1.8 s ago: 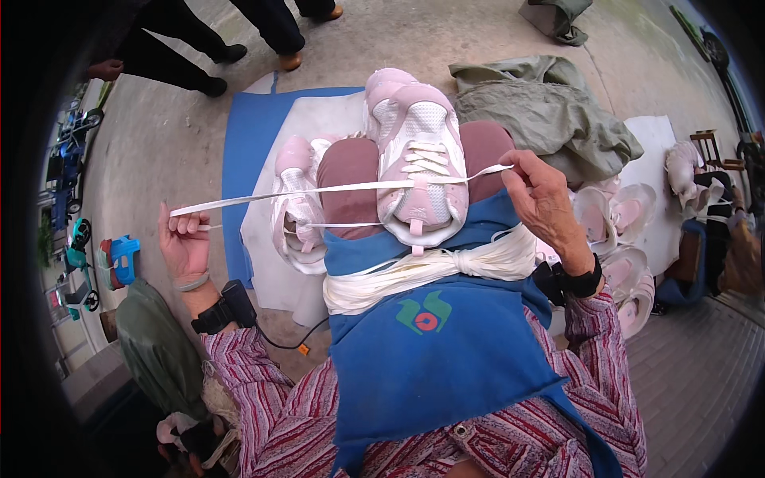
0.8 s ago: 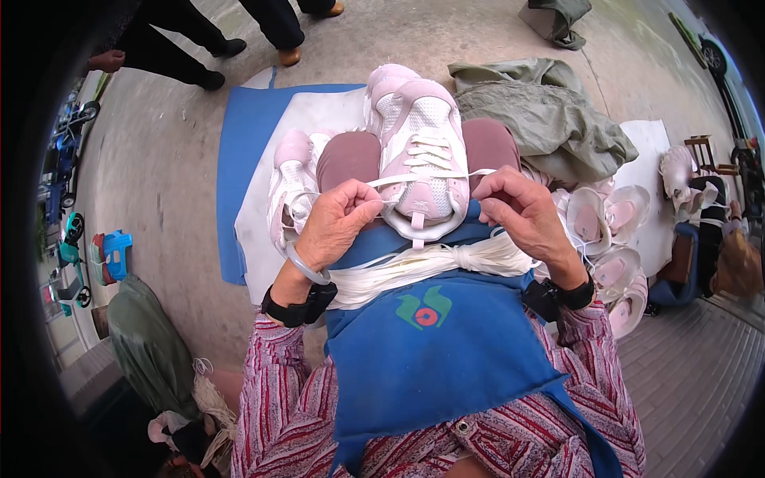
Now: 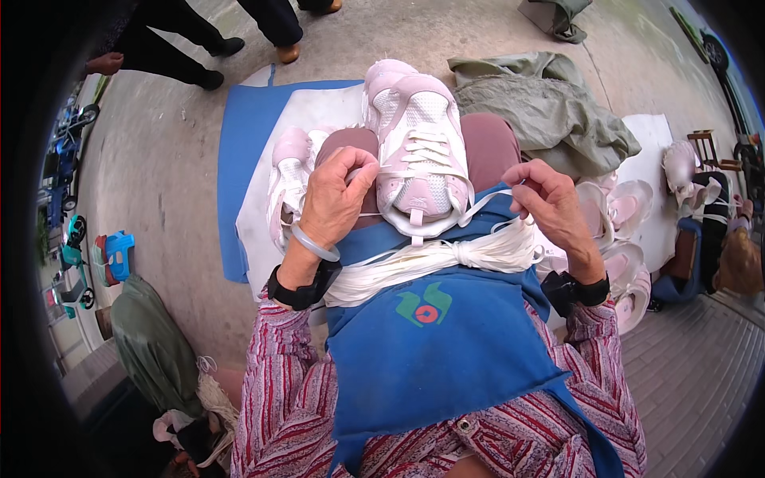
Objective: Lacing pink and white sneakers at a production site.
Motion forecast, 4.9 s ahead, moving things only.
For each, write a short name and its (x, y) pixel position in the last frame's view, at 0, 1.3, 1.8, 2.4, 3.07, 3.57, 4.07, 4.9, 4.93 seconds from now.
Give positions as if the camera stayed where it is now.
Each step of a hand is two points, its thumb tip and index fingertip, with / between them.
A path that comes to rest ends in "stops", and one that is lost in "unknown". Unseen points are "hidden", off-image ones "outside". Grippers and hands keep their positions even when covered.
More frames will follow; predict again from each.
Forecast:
left hand: (374, 170)/(372, 170) (383, 185)/(378, 187) (379, 177)/(376, 180) (385, 176)/(380, 182) (386, 170)/(381, 166) (385, 183)/(376, 184) stops
right hand: (518, 189)/(508, 182) (527, 172)/(521, 163) (535, 165)/(525, 154) (510, 217)/(513, 202) (460, 174)/(466, 170) (469, 181)/(472, 179) (463, 176)/(468, 178) (456, 186)/(465, 176) (453, 188)/(461, 177)

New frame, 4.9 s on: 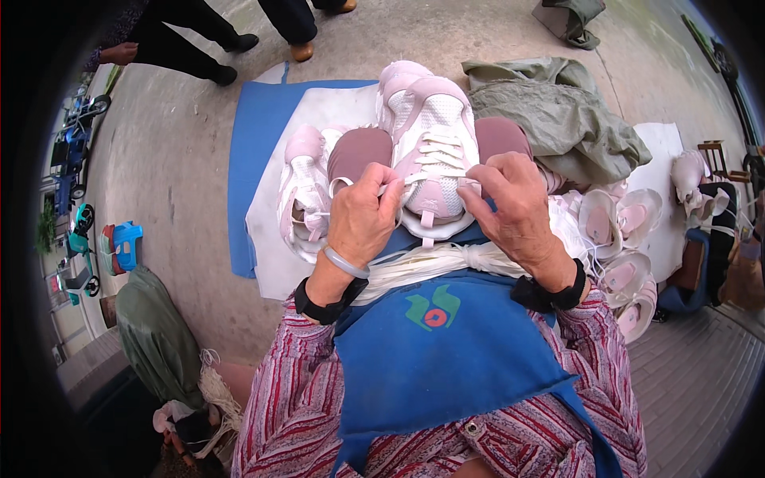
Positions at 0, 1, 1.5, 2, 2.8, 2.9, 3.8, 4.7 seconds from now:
left hand: (401, 186)/(395, 187) (399, 173)/(393, 172) (407, 170)/(395, 173) (411, 177)/(403, 164) (408, 180)/(407, 164) (412, 182)/(412, 162) (409, 172)/(404, 155) (406, 181)/(401, 161)
right hand: (466, 192)/(476, 181) (469, 184)/(480, 173) (460, 216)/(483, 176) (466, 201)/(476, 174) (475, 194)/(466, 176) (469, 199)/(465, 184) (418, 185)/(427, 175) (443, 201)/(451, 200)

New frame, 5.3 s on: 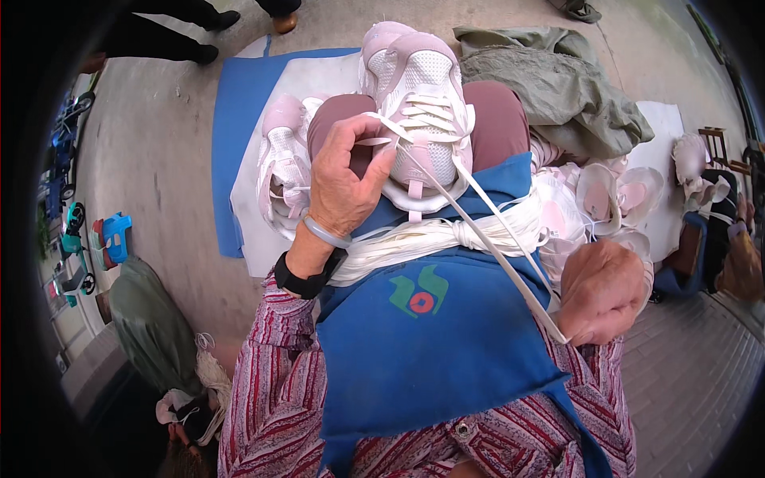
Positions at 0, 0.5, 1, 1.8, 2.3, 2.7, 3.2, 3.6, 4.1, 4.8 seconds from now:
white shoelace: (426, 139) (426, 145) (425, 145) (419, 149) (416, 143) (417, 141) (409, 144) (417, 146) (416, 140) (419, 137)
left hand: (393, 156)/(376, 126) (378, 129)/(378, 116) (373, 96)/(378, 83) (422, 184)/(434, 205) (407, 200)/(419, 217) (397, 199)/(401, 185) (401, 195)/(408, 217) (382, 158)/(395, 189) (427, 261)/(410, 259) (426, 273)/(412, 271)
right hand: (570, 342)/(560, 339) (527, 319)/(522, 316) (391, 317)/(395, 310) (409, 307)/(395, 299) (468, 138)/(464, 114) (465, 115)/(465, 105) (496, 143)/(491, 140) (476, 162)/(475, 157) (444, 215)/(438, 200) (455, 210)/(454, 207)

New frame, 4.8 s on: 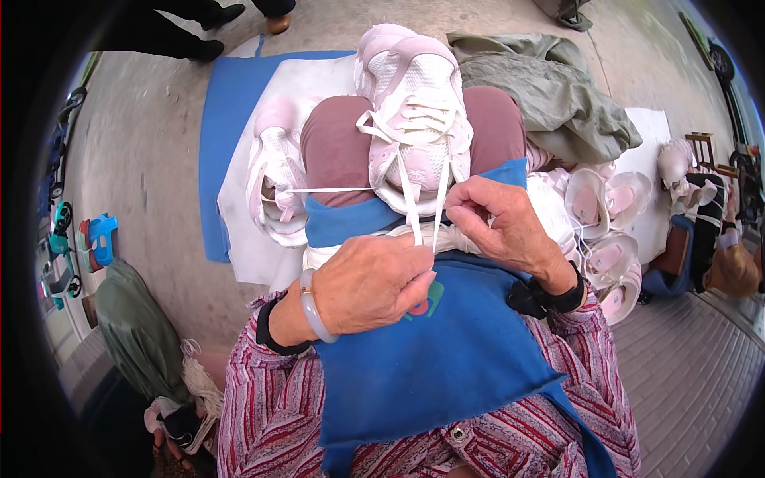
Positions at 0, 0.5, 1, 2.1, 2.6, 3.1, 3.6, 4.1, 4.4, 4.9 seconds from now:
left hand: (424, 279)/(409, 277) (434, 277)/(419, 279) (302, 167)/(309, 200) (341, 168)/(344, 162) (347, 144)/(334, 150) (340, 136)/(340, 130) (360, 162)/(366, 153) (369, 162)/(366, 151) (366, 162)/(366, 146) (380, 163)/(377, 147)
right hand: (452, 215)/(451, 212) (412, 224)/(423, 232) (466, 207)/(458, 215) (516, 180)/(514, 183) (516, 180)/(510, 200) (533, 155)/(519, 168) (521, 178)/(517, 164) (444, 159)/(438, 144) (441, 171)/(440, 162) (452, 174)/(454, 187)

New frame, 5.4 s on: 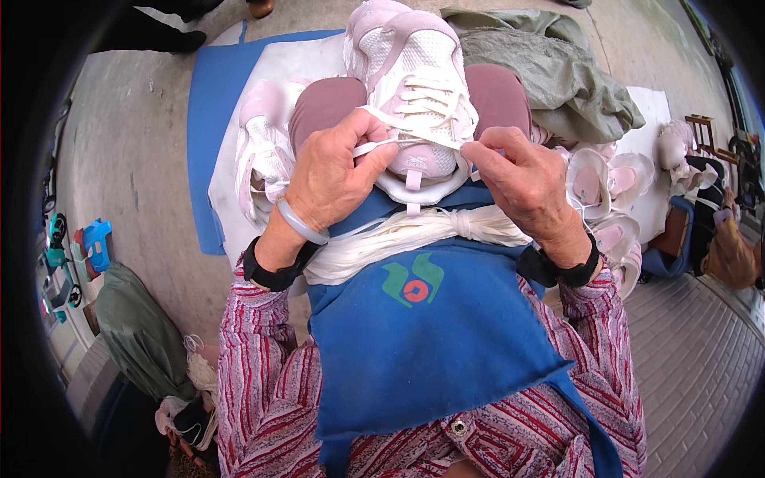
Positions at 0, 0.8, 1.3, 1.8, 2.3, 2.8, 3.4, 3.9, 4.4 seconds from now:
left hand: (391, 150)/(376, 143) (378, 141)/(367, 137) (366, 153)/(366, 146) (361, 144)/(366, 136) (373, 142)/(372, 136) (368, 151)/(360, 138) (378, 158)/(371, 133) (374, 160)/(392, 143) (390, 157)/(396, 147)
right hand: (482, 164)/(470, 149) (489, 155)/(489, 166) (499, 187)/(490, 176) (499, 166)/(497, 154) (501, 170)/(496, 159) (486, 159)/(489, 151) (480, 155)/(484, 151) (474, 157)/(480, 150) (469, 160)/(475, 152)

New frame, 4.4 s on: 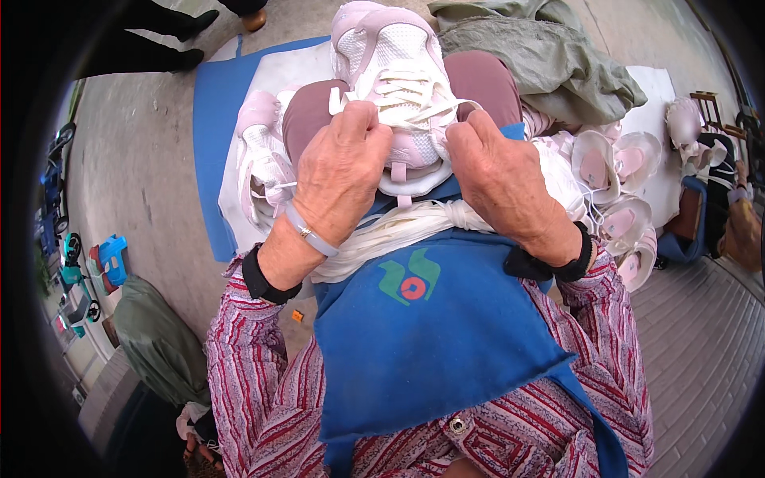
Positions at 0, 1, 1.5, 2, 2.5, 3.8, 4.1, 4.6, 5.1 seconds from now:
white shoelace: (406, 118) (397, 119) (408, 118) (404, 123) (395, 122) (384, 117) (397, 118) (398, 114) (384, 111)
left hand: (375, 150)/(379, 140) (422, 152)/(417, 147) (345, 107)/(350, 133) (356, 129)/(357, 146) (360, 181)/(352, 186) (354, 133)/(350, 125) (355, 123)/(347, 121) (364, 67)/(363, 66) (350, 122)/(344, 100)
right hand: (456, 147)/(461, 138) (457, 152)/(449, 140) (470, 129)/(476, 102) (456, 123)/(455, 100) (434, 117)/(429, 98) (399, 88)/(394, 74) (439, 87)/(436, 73) (435, 149)/(441, 119) (418, 114)/(410, 97)

